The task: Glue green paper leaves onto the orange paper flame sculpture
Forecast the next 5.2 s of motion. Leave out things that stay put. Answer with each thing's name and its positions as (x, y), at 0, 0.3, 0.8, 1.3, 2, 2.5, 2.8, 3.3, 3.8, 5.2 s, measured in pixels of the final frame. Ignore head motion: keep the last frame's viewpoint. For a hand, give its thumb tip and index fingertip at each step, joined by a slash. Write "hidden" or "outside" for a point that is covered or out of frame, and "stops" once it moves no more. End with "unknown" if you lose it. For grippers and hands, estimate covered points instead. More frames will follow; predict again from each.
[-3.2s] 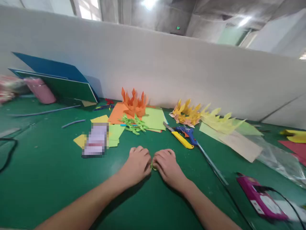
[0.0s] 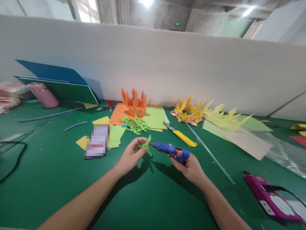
blue hot glue gun: (173, 151) (172, 152) (172, 151) (173, 150) (173, 151) (174, 145) (174, 145) (180, 145) (179, 140) (174, 143)
green paper leaf sprig: (147, 145) (148, 145) (147, 144) (148, 145) (148, 144) (147, 144) (148, 145) (147, 144) (148, 144) (152, 154)
left hand: (148, 147)/(147, 141) (147, 148)/(146, 141) (148, 148)/(146, 141) (149, 149)/(148, 140) (150, 149)/(148, 140) (149, 148)/(148, 140) (150, 148)/(148, 142) (148, 144)/(147, 144) (149, 148)/(146, 142) (153, 159)/(155, 154)
right hand: (170, 160)/(173, 165) (169, 159)/(173, 165) (171, 158)/(177, 163) (171, 157)/(178, 164) (171, 158)/(178, 163) (174, 154)/(177, 147) (174, 152)/(178, 146) (178, 151)/(186, 148) (181, 143)/(186, 144) (157, 156)/(154, 152)

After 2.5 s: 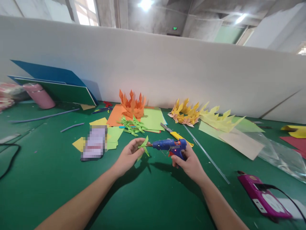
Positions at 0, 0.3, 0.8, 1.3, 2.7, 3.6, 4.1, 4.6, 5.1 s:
blue hot glue gun: (171, 146) (171, 146) (177, 146) (176, 141) (171, 144) stops
green paper leaf sprig: (145, 145) (145, 146) (144, 145) (145, 146) (149, 156) (149, 158) (151, 160) (149, 164) (149, 164)
left hand: (147, 149)/(145, 141) (148, 149)/(146, 143) (145, 145)/(145, 146) (147, 149)/(144, 143) (151, 160)/(153, 155) (153, 164)/(153, 151) (152, 154)/(150, 147) (156, 162)/(153, 155) (156, 165)/(152, 155)
right hand: (171, 154)/(174, 148) (171, 153)/(175, 147) (175, 151)/(183, 148) (178, 144)/(183, 145) (155, 157)/(152, 153) (154, 159)/(153, 161) (158, 154)/(156, 157) (154, 159)/(153, 162) (154, 161)/(154, 161)

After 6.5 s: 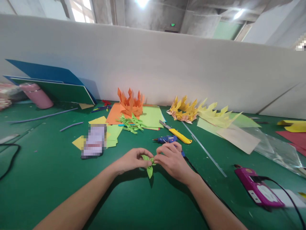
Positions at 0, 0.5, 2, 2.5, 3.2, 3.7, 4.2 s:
green paper leaf sprig: (149, 164) (150, 164) (152, 166) (151, 156) (148, 124) stops
pile of green paper leaves: (131, 123) (131, 123) (131, 123) (130, 123) (130, 141) (125, 137) (122, 134)
left hand: (155, 165)/(154, 158) (155, 165)/(152, 159) (154, 155)/(152, 158) (141, 124)/(139, 116) (132, 154)/(141, 147) (137, 152)/(136, 146) (138, 149)/(134, 147)
right hand: (154, 158)/(156, 162) (156, 157)/(155, 162) (158, 157)/(157, 163) (159, 147)/(157, 153) (153, 118)/(151, 120) (171, 146)/(177, 146) (169, 145)/(174, 149)

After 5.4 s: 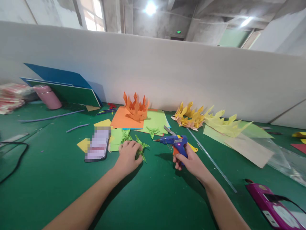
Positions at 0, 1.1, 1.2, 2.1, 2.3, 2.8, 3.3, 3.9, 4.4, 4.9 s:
blue hot glue gun: (176, 142) (180, 145) (176, 148) (173, 156) (173, 156) (176, 155) (177, 156) (184, 142) (177, 147) (176, 148)
green paper leaf sprig: (142, 147) (144, 147) (143, 147) (146, 149) (146, 150) (146, 149) (146, 149) (143, 145) (147, 150) (150, 153)
left hand: (138, 155)/(141, 153) (143, 148)/(142, 143) (144, 148)/(143, 142) (145, 153)/(146, 146) (145, 153)/(146, 146) (146, 154)/(147, 146) (146, 153)/(146, 146) (145, 148)/(143, 143) (147, 153)/(147, 147) (149, 155)/(152, 150)
right hand: (175, 154)/(174, 147) (173, 153)/(174, 157) (170, 157)/(172, 161) (167, 164)/(172, 170) (167, 163)/(174, 170) (170, 161)/(175, 168) (170, 161)/(173, 166) (183, 146)/(188, 154) (176, 150)/(183, 159) (164, 157)/(168, 152)

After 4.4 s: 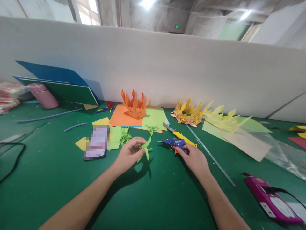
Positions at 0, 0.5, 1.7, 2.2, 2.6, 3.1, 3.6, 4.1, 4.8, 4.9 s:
green paper leaf sprig: (146, 147) (149, 150) (149, 158) (150, 159) (151, 156) (150, 159) (149, 160) (149, 162) stops
left hand: (146, 150)/(146, 145) (148, 152)/(151, 147) (150, 160)/(155, 157) (150, 162)/(154, 160) (152, 161)/(154, 146) (156, 159)/(151, 147) (154, 159)/(151, 149) (155, 161)/(152, 150) (155, 160)/(152, 147) (156, 160)/(152, 147)
right hand: (175, 146)/(182, 155) (163, 153)/(167, 149) (155, 158)/(153, 154) (155, 158)/(154, 160) (156, 157)/(156, 160) (156, 157)/(155, 160) (155, 159)/(154, 159) (156, 158)/(155, 161) stops

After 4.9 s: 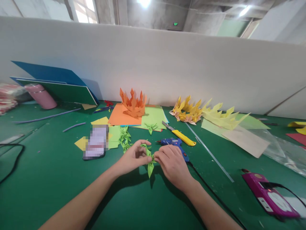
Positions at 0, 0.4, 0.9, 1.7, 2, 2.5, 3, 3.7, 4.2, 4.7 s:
green paper leaf sprig: (151, 162) (150, 162) (149, 162) (149, 160) (150, 161) (151, 161) (153, 158) (153, 154) (153, 156) (150, 157)
green paper leaf sprig: hidden hidden hidden hidden hidden (144, 146) (144, 148) (149, 153) stops
left hand: (155, 159)/(151, 146) (155, 160)/(151, 147) (155, 163)/(152, 148) (153, 160)/(150, 146) (154, 162)/(151, 147) (140, 146)/(141, 146) (134, 147)/(142, 148) (154, 154)/(150, 155) (156, 157)/(151, 155) (155, 159)/(147, 153)

